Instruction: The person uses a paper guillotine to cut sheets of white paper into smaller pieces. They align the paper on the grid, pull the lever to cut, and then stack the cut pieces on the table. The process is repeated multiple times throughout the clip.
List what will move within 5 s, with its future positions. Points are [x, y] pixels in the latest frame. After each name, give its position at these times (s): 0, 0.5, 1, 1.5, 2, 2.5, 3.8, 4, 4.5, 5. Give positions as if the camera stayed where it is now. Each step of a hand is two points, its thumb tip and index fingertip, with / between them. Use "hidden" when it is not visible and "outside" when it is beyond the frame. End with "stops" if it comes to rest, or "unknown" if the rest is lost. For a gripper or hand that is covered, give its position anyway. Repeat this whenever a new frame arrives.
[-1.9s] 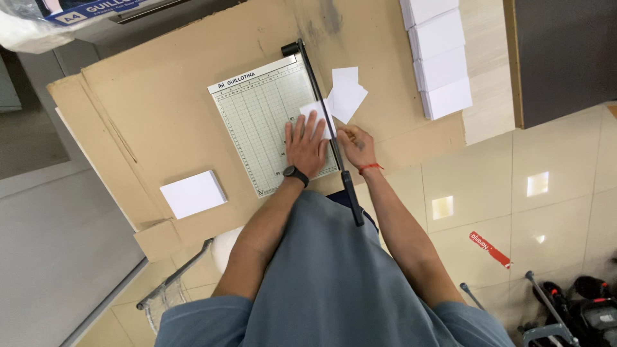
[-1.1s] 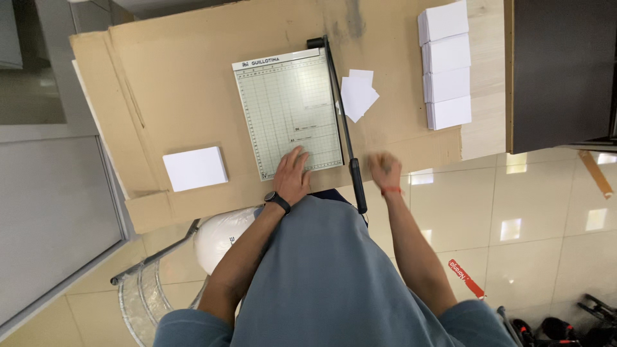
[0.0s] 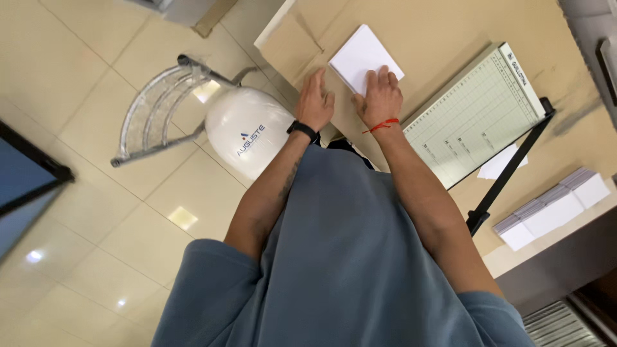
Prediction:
left hand: [330, 90]/[323, 66] [331, 80]/[330, 57] [329, 82]/[337, 62] [338, 81]/[339, 56] [326, 88]/[329, 59] [327, 86]/[329, 61] [342, 67]/[333, 56] [342, 69]/[333, 57] [334, 80]/[336, 59] [333, 78]/[336, 58]
right hand: [355, 96]/[369, 72] [354, 94]/[369, 76] [351, 98]/[368, 74] [346, 87]/[369, 64] [358, 72]/[373, 61] [355, 68]/[374, 60] [350, 86]/[376, 59] stops

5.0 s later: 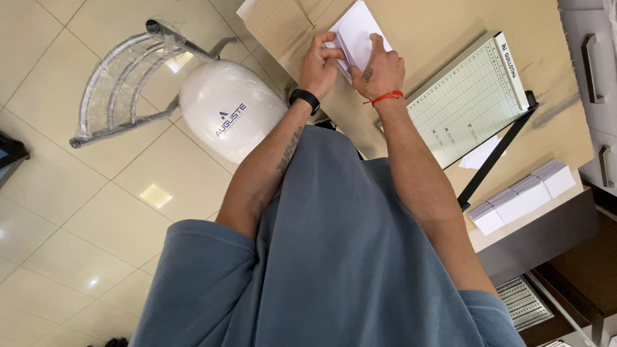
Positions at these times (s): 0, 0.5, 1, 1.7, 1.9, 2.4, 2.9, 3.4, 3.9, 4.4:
thin bunch of white paper sheets: [362, 39] [364, 42] [399, 76] [423, 127] [423, 130] [418, 115] [423, 117] [411, 135] [423, 179] [488, 147]
left hand: [331, 58]/[336, 36] [341, 42]/[330, 50] [372, 65]/[374, 64] [407, 105]/[418, 106] [413, 106]/[421, 108] [399, 90]/[393, 96] [400, 95]/[395, 102] [394, 114]/[385, 119] [422, 146]/[421, 146] [474, 137]/[487, 133]
right hand: [351, 69]/[372, 39] [351, 72]/[371, 45] [409, 101]/[413, 98] [436, 148]/[439, 142] [434, 148]/[435, 141] [430, 147]/[429, 142] [430, 146]/[427, 142] [421, 160]/[416, 158] [421, 199]/[416, 201] [481, 164]/[473, 169]

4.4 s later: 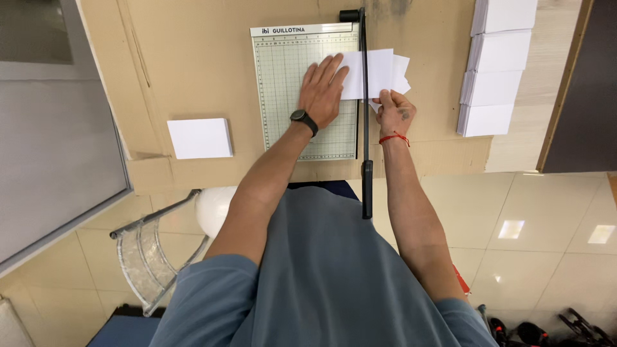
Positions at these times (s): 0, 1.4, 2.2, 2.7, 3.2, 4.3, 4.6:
black guillotine lever: [366, 114] [366, 114] [366, 114] [363, 104] [365, 99] [361, 97] [360, 101]
thin bunch of white paper sheets: [363, 74] [363, 61] [361, 60] stops
left hand: [338, 84]/[346, 68] [351, 78]/[352, 51] stops
right hand: [383, 89]/[380, 101] [383, 77]/[381, 80] [382, 76]/[377, 82] [369, 188]/[355, 197] [382, 183]/[367, 196] [360, 174]/[355, 194] [356, 178]/[358, 199]

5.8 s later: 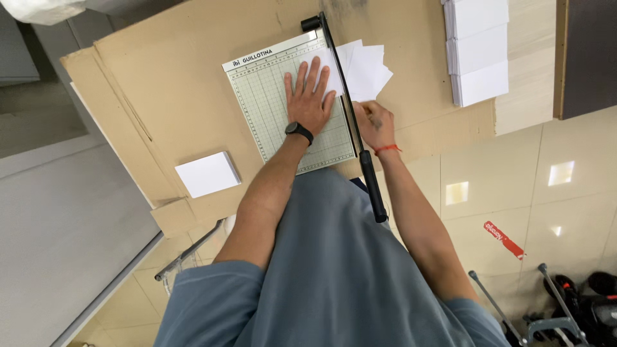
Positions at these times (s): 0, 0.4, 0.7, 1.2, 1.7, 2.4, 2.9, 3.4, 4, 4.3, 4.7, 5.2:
thin bunch of white paper sheets: [323, 74] [352, 82] [368, 71] [361, 70] stops
left hand: [334, 90]/[328, 65] [343, 113]/[340, 88] [332, 141]/[330, 119] [312, 179]/[312, 163] [271, 205]/[267, 200] [201, 202]/[191, 196] [206, 193]/[196, 190] [205, 193]/[197, 190] [195, 191]/[193, 191] [195, 191]/[194, 190] stops
right hand: [355, 102]/[353, 110] [366, 89]/[364, 90] [379, 80]/[383, 82] [322, 167]/[326, 170] [218, 187]/[214, 179] [221, 185]/[205, 172] [221, 186]/[204, 168] [220, 185]/[206, 170] [217, 185]/[203, 168] [220, 184]/[205, 165] stops

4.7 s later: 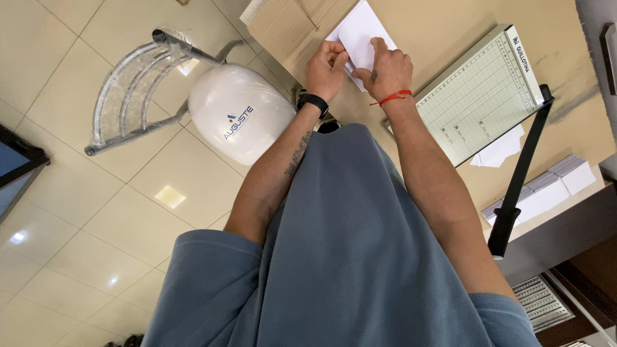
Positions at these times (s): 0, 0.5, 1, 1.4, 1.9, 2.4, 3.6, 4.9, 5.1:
right hand: [350, 73]/[376, 44] [352, 72]/[375, 44] [354, 72]/[378, 42] [355, 71]/[379, 41] [359, 72]/[378, 44] [360, 71]/[377, 44] [365, 63]/[380, 42] [354, 64]/[379, 46] [355, 65]/[379, 45]

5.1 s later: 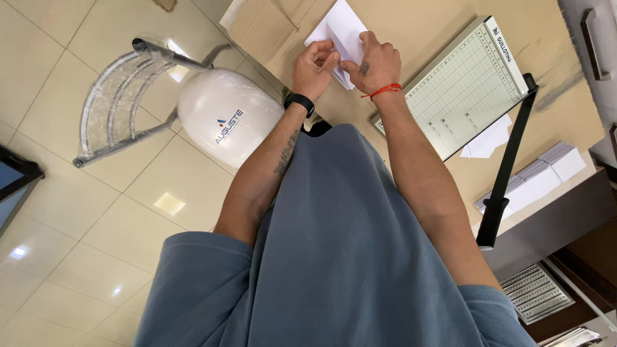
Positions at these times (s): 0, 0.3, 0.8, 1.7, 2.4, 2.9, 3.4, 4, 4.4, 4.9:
thin bunch of white paper sheets: hidden hidden [332, 52] [334, 52] [260, 34] [251, 65] [294, 57] [406, 115] [425, 140] [431, 136]
loose white paper sheets: [350, 36] [349, 36] [349, 35] [349, 36] [361, 53] [330, 48] [338, 50] stops
left hand: [338, 53]/[334, 45] [339, 52]/[334, 45] [340, 53]/[325, 66] [331, 51]/[319, 69] [238, 50]/[243, 59] [231, 78]/[235, 93] [267, 67]/[272, 73] [386, 108]/[382, 109] [404, 115]/[415, 113] [413, 111]/[411, 119]
right hand: [340, 63]/[362, 42] [338, 63]/[362, 41] [332, 66]/[362, 41] [341, 62]/[362, 46] [370, 48]/[383, 56] [345, 46]/[355, 44] [355, 52]/[350, 66] [420, 137]/[418, 137] [444, 160]/[448, 155] [446, 154]/[447, 151]

